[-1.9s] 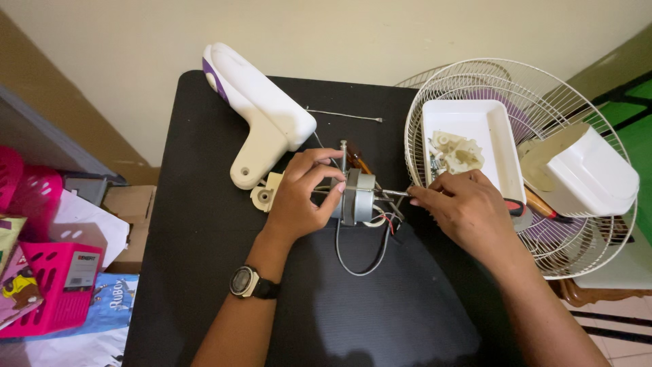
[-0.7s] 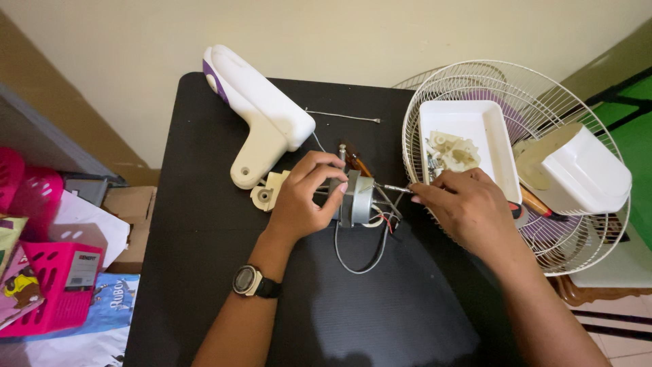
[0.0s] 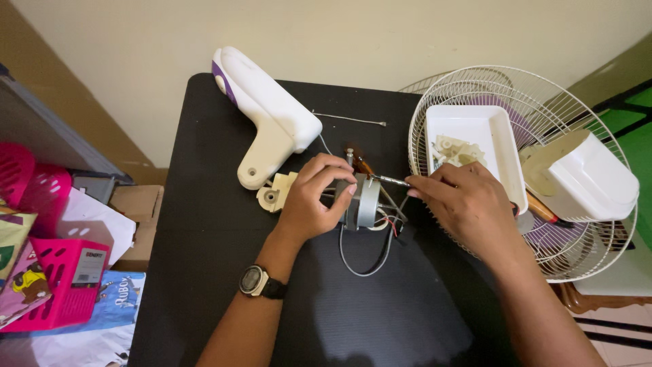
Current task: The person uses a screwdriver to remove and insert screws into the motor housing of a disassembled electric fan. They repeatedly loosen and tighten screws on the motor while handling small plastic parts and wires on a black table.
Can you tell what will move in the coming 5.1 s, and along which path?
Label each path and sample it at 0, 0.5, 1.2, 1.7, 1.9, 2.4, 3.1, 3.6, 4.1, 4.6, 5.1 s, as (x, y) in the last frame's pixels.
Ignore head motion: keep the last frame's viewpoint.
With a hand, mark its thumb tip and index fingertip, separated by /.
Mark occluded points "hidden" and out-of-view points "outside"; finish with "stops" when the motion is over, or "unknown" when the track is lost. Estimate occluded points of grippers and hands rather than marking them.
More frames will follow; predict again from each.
slim metal screwdriver: (398, 182) (393, 172) (392, 174) (400, 162) (390, 152) (372, 163) hidden hidden hidden hidden hidden
silver fan motor with wires: (361, 203) (363, 204) (365, 208) (366, 205) (369, 207) (370, 207) (371, 203) (373, 202) (376, 203) (409, 212) (409, 212)
long metal bolt: (349, 160) (353, 160) (366, 169) (359, 165) (359, 167) (357, 168) (361, 166) (367, 168) (371, 171) (409, 147) (482, 132)
left hand: (354, 187)/(350, 180) (351, 178)/(352, 172) (364, 183)/(363, 176) (356, 177)/(356, 170) (357, 179)/(355, 171) (352, 181)/(354, 170) (358, 181)/(358, 173) (363, 184)/(362, 174) (367, 186)/(366, 177) (393, 163)/(390, 151) (455, 129)/(454, 114)
right hand: (415, 195)/(411, 179) (408, 187)/(408, 171) (405, 190)/(408, 174) (408, 181)/(411, 170) (393, 170)/(396, 165) (379, 183)/(380, 172) (381, 160)/(376, 149) (376, 167)/(375, 157) (380, 167)/(378, 159) (426, 146)/(421, 138) (492, 144)/(500, 131)

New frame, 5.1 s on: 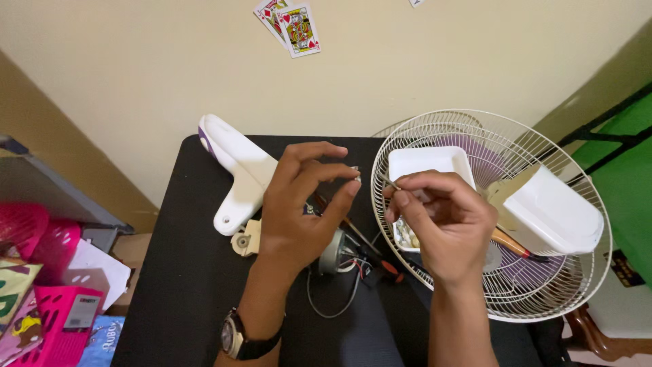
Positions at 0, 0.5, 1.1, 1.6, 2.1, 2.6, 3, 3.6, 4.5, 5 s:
long metal bolt: (391, 183) (379, 189) (374, 193) (372, 191) (369, 190) (366, 191) stops
small metal nut: (357, 175) (362, 186) (363, 189) (365, 190) (363, 188) (361, 189) (359, 188) stops
left hand: (356, 184)/(352, 171) (361, 195)/(355, 181) (361, 194)/(356, 183) (361, 196)/(361, 182) (359, 193)/(357, 181) (358, 191)/(353, 180) (354, 194)/(355, 182) (355, 195)/(352, 176) (346, 183)/(346, 169) (352, 191)/(356, 179)
right hand: (400, 194)/(403, 182) (395, 200)/(396, 187) (382, 201)/(387, 186) (383, 197)/(384, 184) (377, 197)/(378, 183) (374, 197)/(372, 185) stops

